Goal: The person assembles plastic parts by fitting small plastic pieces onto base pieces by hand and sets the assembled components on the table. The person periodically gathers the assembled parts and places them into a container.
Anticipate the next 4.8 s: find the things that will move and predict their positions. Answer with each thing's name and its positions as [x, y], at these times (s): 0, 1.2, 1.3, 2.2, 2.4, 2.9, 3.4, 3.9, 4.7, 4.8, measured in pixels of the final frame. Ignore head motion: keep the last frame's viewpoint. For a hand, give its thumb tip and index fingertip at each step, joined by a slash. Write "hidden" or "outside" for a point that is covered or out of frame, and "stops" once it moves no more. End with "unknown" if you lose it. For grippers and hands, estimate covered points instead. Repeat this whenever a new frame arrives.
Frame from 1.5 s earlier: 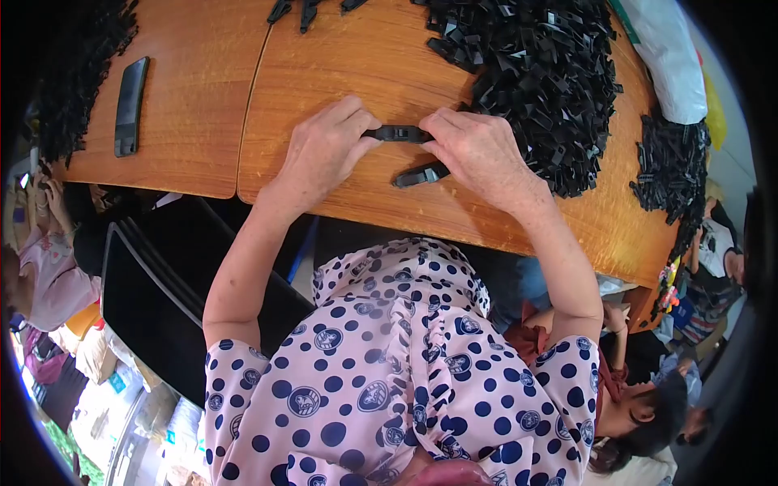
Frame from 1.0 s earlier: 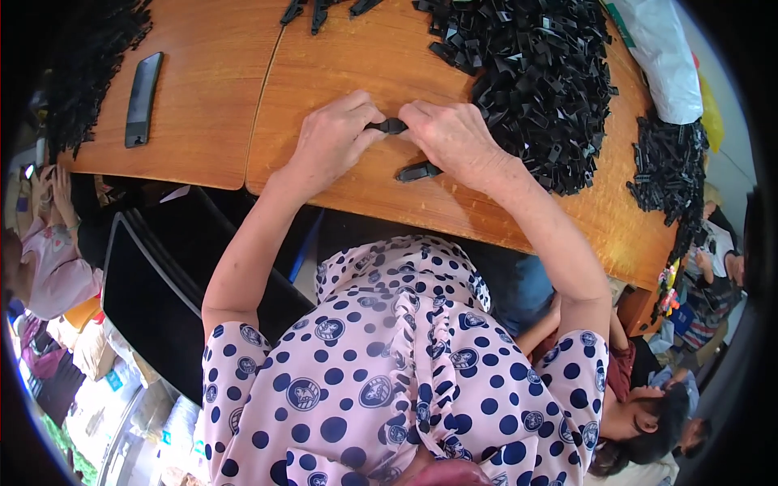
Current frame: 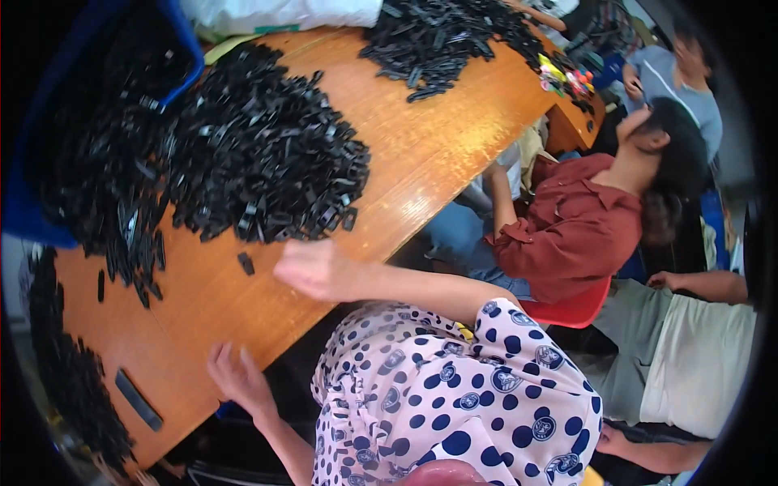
left hand: [242, 352]/[227, 345] [241, 284]/[225, 268] [241, 283]/[225, 268] [248, 296]/[219, 283] [249, 302]/[216, 290] [239, 304]/[213, 291] [238, 298]/[217, 286] [244, 296]/[219, 287] [239, 297]/[218, 286] [237, 299]/[216, 289]
right hand: [285, 278]/[284, 276] [515, 150]/[522, 149] [525, 145]/[533, 145] [499, 38]/[506, 44] [487, 36]/[495, 41] [496, 50]/[507, 47] [541, 127]/[540, 131] [491, 34]/[487, 39] [485, 34]/[489, 38] [480, 30]/[482, 36]

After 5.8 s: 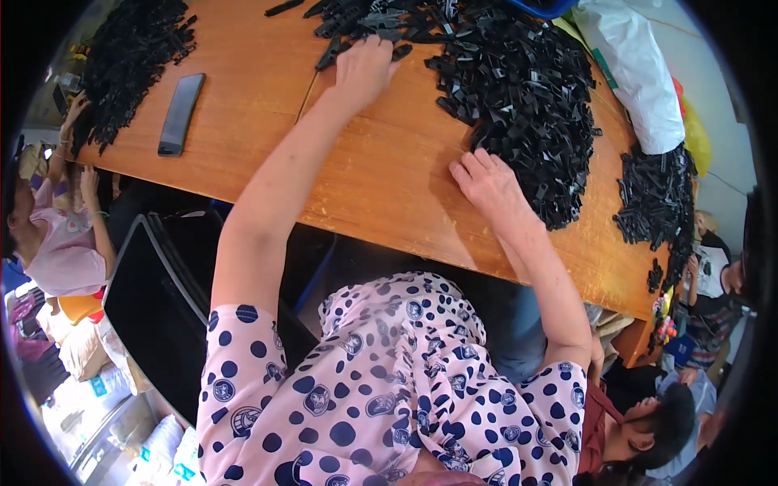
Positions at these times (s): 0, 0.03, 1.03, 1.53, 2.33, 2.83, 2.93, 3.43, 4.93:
long black plastic base piece: [396, 53] [400, 57] [393, 186] [385, 182] [394, 184] [391, 186] [392, 186] [398, 176] [398, 176]
small black plastic piece: hidden hidden [441, 175] [410, 186] [417, 187] [412, 189] [414, 190] hidden hidden
left hand: [393, 60]/[385, 51] [396, 61]/[388, 51] [371, 184]/[386, 173] [366, 187]/[367, 173] [373, 190]/[372, 179] [374, 192]/[372, 182] [375, 191]/[371, 182] [370, 112]/[356, 96] [353, 146]/[353, 131]
right hand: [470, 183]/[459, 166] [471, 182]/[460, 165] [454, 190]/[444, 181] [413, 199]/[423, 186] [421, 196]/[432, 185] [415, 199]/[428, 188] [414, 200]/[425, 188] [451, 118]/[453, 110] [424, 159]/[415, 144]

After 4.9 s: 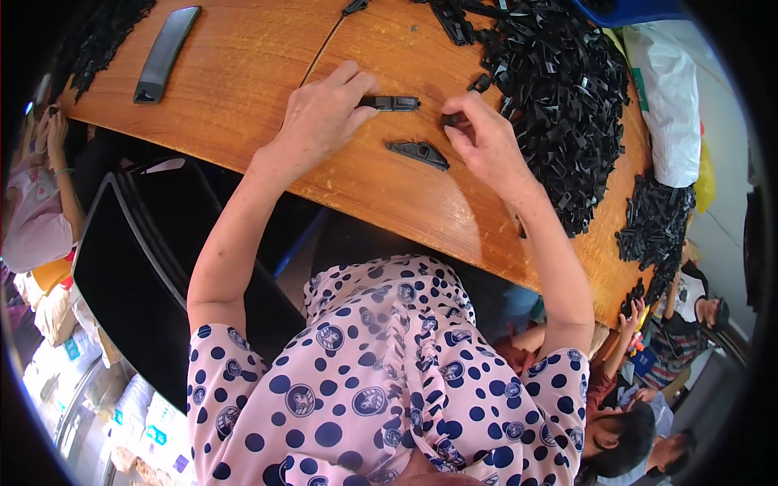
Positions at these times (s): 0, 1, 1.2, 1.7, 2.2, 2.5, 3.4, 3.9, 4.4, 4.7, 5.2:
long black plastic base piece: [390, 103] [402, 119] [405, 117] [397, 121] stops
long black plastic base piece: [355, 6] [355, 6] [355, 6] [355, 6] [355, 6] [409, 82] [396, 82] [397, 75] [402, 103] stops
long black plastic base piece: hidden hidden hidden hidden hidden hidden hidden hidden [452, 36] [429, 65] [415, 72]
small black plastic piece: [452, 119] [430, 126] [429, 124] hidden hidden hidden hidden hidden hidden hidden hidden
small black plastic piece: hidden hidden hidden [472, 91] [429, 92] [430, 100] [426, 96] hidden hidden hidden hidden
small black plastic piece: hidden hidden hidden hidden hidden hidden hidden hidden hidden [484, 78] [439, 78]
left hand: [365, 108]/[368, 91] [381, 125]/[379, 112] [378, 122]/[379, 110] [369, 57]/[367, 36] [370, 53]/[384, 34] [387, 64]/[409, 56] [376, 86]/[371, 73] [375, 87]/[372, 75] [433, 29]/[442, 18] [401, 68]/[405, 54] [395, 78]/[393, 66]
right hand: [446, 136]/[439, 118] [434, 136]/[439, 123] [426, 135]/[434, 125] [483, 89]/[468, 75] [441, 90]/[430, 79] [442, 105]/[434, 84] [432, 106]/[443, 96] [411, 100]/[424, 91] [511, 92]/[509, 81] [497, 86]/[499, 78] [442, 87]/[449, 73]

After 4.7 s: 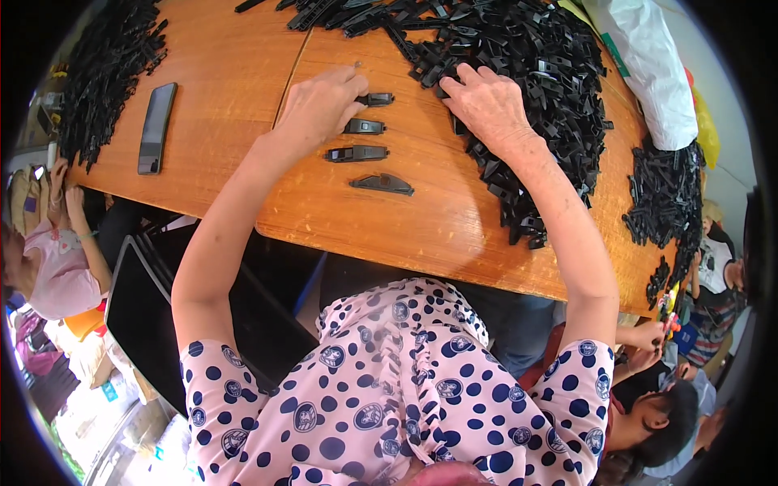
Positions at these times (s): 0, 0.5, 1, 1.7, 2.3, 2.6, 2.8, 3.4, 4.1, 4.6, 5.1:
long black plastic base piece: [374, 98] [358, 110] [356, 105] [355, 118] [359, 124] [353, 138] [353, 138] [353, 138] [353, 138] [353, 138] hidden
long black plastic base piece: hidden hidden hidden hidden hidden hidden [398, 54] [364, 75] [364, 112] [367, 115] [352, 119]
small black plastic piece: [442, 92] [392, 106] [375, 105] [380, 115] hidden hidden hidden hidden hidden hidden hidden
small black plastic piece: hidden hidden hidden hidden hidden hidden hidden [407, 118] [406, 112] [383, 113] hidden
left hand: [358, 105]/[358, 91] [353, 117]/[349, 106] [351, 115]/[346, 105] [339, 122]/[336, 112] [338, 129]/[336, 120] [373, 53]/[382, 40] [384, 47]/[396, 36] [372, 86]/[346, 73] [348, 119]/[340, 106] [352, 120]/[345, 109] [396, 197]/[392, 170]
right hand: [457, 97]/[456, 88] [396, 115]/[401, 99] [372, 115]/[381, 104] [384, 125]/[388, 111] [378, 126]/[392, 105] [463, 131]/[464, 122] [461, 134]/[460, 127] [411, 121]/[404, 111] [406, 126]/[408, 109] [385, 120]/[393, 109] [385, 128]/[369, 113]

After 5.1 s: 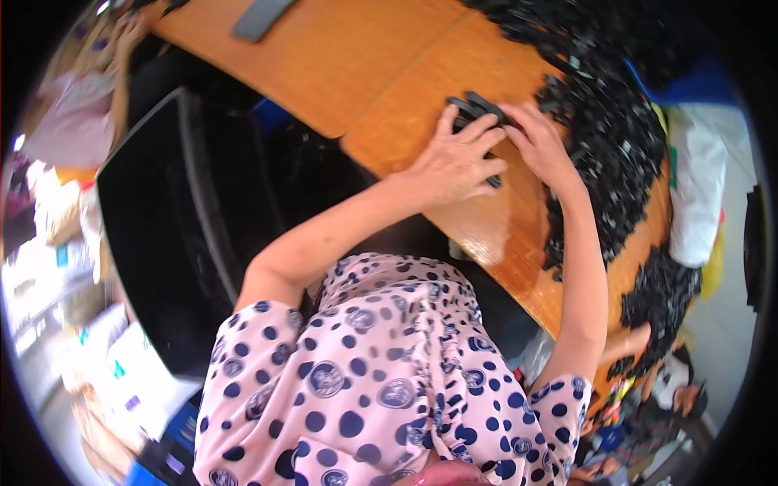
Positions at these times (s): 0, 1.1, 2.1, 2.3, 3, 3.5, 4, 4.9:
bunch of black plastic base pieces: hidden hidden hidden hidden [562, 43] [550, 58] [588, 58] [529, 85]
left hand: [485, 188]/[497, 165] [543, 101]/[559, 95] [540, 124]/[536, 118] [544, 118]/[551, 108] [539, 56]/[574, 56] [543, 63]/[563, 60] [568, 64]/[597, 73] [521, 79]/[531, 59]
right hand: [505, 130]/[498, 111] [495, 190]/[499, 185] [525, 151]/[534, 137] [513, 149]/[519, 138] [517, 150]/[521, 146] [514, 150]/[518, 147] [515, 149]/[519, 148] [530, 158]/[538, 139]

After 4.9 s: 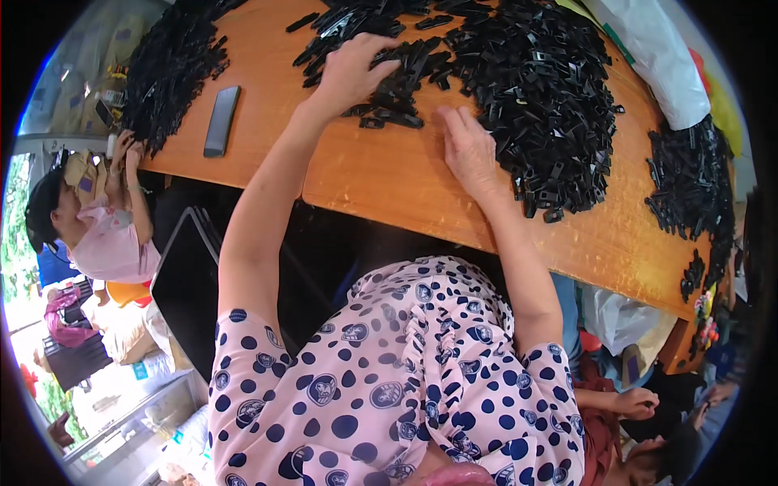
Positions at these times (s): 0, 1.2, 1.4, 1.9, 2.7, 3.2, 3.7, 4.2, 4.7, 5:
long black plastic base piece: [399, 119] [391, 174] [383, 176] [399, 196] [391, 197] stops
long black plastic base piece: hidden [355, 110] [355, 110] [355, 110] [362, 119] [396, 163] [404, 175] stops
long black plastic base piece: hidden [395, 106] [395, 106] [395, 106] [395, 106] [395, 106] [395, 106] [395, 106] [403, 124] [408, 140]
small black plastic piece: hidden hidden [461, 164] [422, 199] hidden hidden hidden hidden hidden hidden
small black plastic piece: [371, 123] [371, 123] [371, 123] [371, 123] [430, 169] [429, 173] [428, 178] hidden hidden hidden
bunch of black plastic base pieces: [387, 75] [363, 77] stops
left hand: [397, 72]/[395, 49] [379, 178]/[378, 163] [365, 184]/[364, 170] [381, 200]/[381, 189] [358, 124]/[355, 110] [391, 171]/[387, 158] [391, 181]/[387, 170] [384, 164]/[383, 151] [395, 127]/[398, 117] [396, 151]/[397, 141]
right hand: [449, 128]/[440, 108] [465, 174]/[453, 165] [459, 175]/[461, 159] [424, 208]/[429, 194] [437, 179]/[428, 167] [450, 171]/[457, 160] [429, 187]/[439, 175] [459, 168]/[462, 151] [463, 165]/[471, 161] [448, 159]/[457, 153]

